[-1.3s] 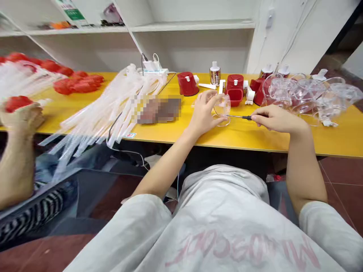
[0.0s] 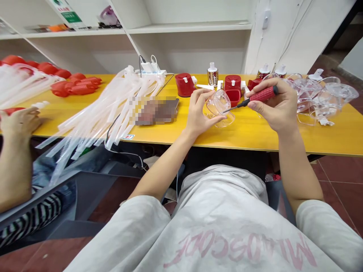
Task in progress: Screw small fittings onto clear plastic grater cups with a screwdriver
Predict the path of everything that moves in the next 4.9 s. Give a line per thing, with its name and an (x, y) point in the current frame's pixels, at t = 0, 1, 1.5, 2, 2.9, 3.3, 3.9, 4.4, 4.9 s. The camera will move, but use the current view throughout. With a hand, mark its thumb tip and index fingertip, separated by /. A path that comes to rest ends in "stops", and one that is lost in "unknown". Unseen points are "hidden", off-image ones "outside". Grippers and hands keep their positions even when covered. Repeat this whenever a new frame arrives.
clear plastic grater cup: (220, 106) (218, 110) (213, 109) (212, 111) (210, 115) stops
red-handled screwdriver: (248, 101) (248, 120) (248, 117) stops
left hand: (226, 121)/(214, 92) (218, 109)/(218, 91) (207, 123)/(200, 97) unknown
right hand: (244, 105)/(252, 92) (244, 122)/(255, 127) (245, 123)/(253, 122) (250, 126)/(254, 122) (248, 120)/(254, 124) (251, 121)/(253, 124) stops

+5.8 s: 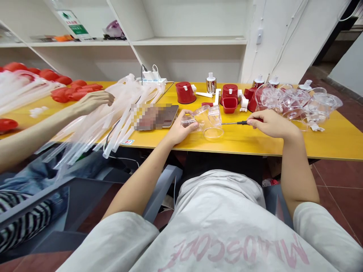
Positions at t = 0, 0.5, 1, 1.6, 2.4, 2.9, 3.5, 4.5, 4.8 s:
left hand: (200, 124)/(193, 116) (202, 129)/(194, 117) (200, 129)/(192, 114) (197, 124)/(189, 113) (195, 120)/(188, 114) (195, 122)/(188, 112) (198, 127)/(187, 110) (194, 118)/(191, 115) (194, 117)/(190, 116)
right hand: (246, 123)/(250, 128) (244, 123)/(258, 128) (244, 124)/(257, 130) (245, 124)/(248, 128) (244, 121)/(242, 123) (243, 123)/(249, 127) (243, 122)/(253, 129) (241, 122)/(249, 128) (241, 123)/(246, 128)

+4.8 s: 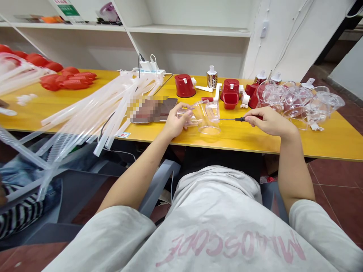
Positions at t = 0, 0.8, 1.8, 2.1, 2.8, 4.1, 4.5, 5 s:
left hand: (193, 112)/(190, 111) (200, 123)/(190, 107) stops
right hand: (242, 120)/(246, 125) (242, 118)/(255, 125) (244, 122)/(241, 123) (244, 120)/(240, 117) (242, 122)/(248, 126) (243, 120)/(244, 120) (244, 124)/(247, 118) (243, 122)/(244, 122)

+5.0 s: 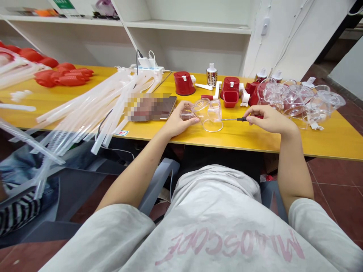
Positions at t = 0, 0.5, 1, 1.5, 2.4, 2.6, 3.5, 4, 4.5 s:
right hand: (243, 121)/(244, 120) (241, 122)/(245, 119) (242, 126)/(245, 119) (244, 124)/(243, 121) (243, 127)/(240, 123) (243, 127)/(242, 124) (234, 126)/(232, 128) (233, 127)/(231, 129) (231, 125)/(232, 130)

